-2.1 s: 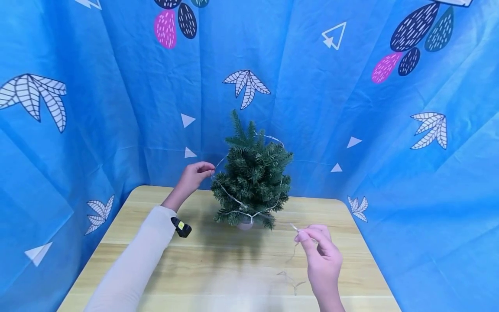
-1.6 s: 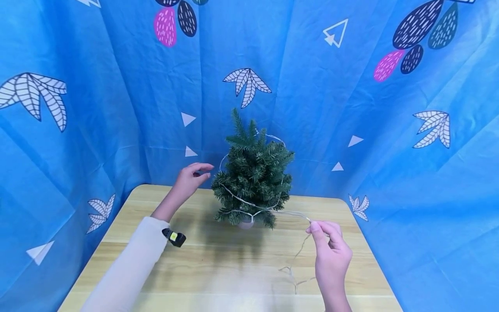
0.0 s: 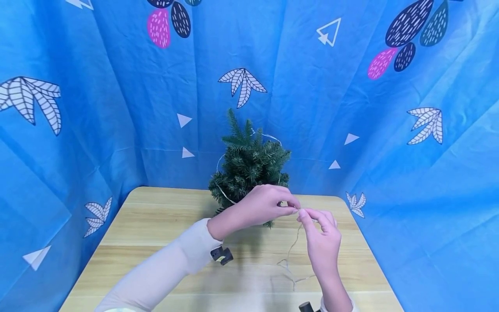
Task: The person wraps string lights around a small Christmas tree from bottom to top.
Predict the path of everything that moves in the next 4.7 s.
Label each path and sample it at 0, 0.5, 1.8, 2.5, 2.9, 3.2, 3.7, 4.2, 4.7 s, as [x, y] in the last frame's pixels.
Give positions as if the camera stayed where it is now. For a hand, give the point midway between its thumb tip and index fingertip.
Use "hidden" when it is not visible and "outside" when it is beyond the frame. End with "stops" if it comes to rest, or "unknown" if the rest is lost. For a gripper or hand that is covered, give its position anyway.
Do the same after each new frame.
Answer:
white string lights: [269, 180] [271, 177] [278, 177] [277, 174] [277, 173] [277, 173] [276, 177] [276, 181] [282, 171]
left hand: [296, 212] [298, 206] [302, 151] [289, 140] [286, 140] [284, 139] [278, 141] [273, 149] [296, 198]
right hand: [298, 213] [301, 214] [306, 223] [304, 225] [301, 226] [298, 232] [302, 226] [303, 223] [302, 222]

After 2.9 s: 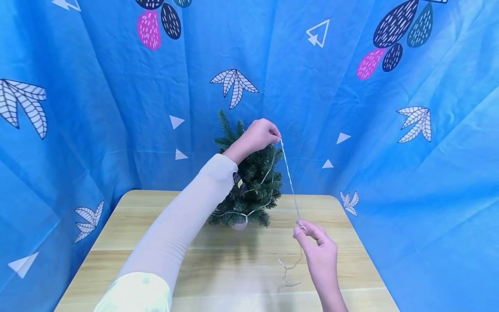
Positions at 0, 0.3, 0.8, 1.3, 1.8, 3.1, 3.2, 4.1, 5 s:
white string lights: [269, 173] [269, 173] [268, 177] [268, 181] [274, 171] [269, 177] [269, 177] [271, 176] [253, 173]
left hand: [278, 140] [276, 139] [270, 141] [265, 148] [287, 197] [281, 157] [278, 149] [263, 114] [228, 106]
right hand: [293, 225] [290, 232] [294, 226] [295, 222] [294, 221] [289, 226] [288, 226] [284, 228] [264, 224]

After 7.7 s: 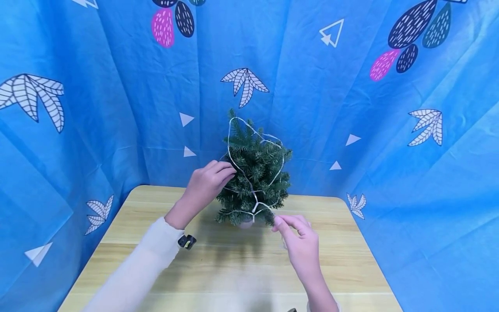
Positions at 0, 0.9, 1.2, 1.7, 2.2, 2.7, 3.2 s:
white string lights: [249, 182] [258, 188] [261, 181] [263, 178] [264, 175] [265, 172] [266, 170]
left hand: [232, 174] [250, 187] [252, 185] [256, 182] [259, 179] stops
right hand: [271, 223] [281, 198] [287, 173] [293, 159] [297, 142] [291, 124] [277, 127]

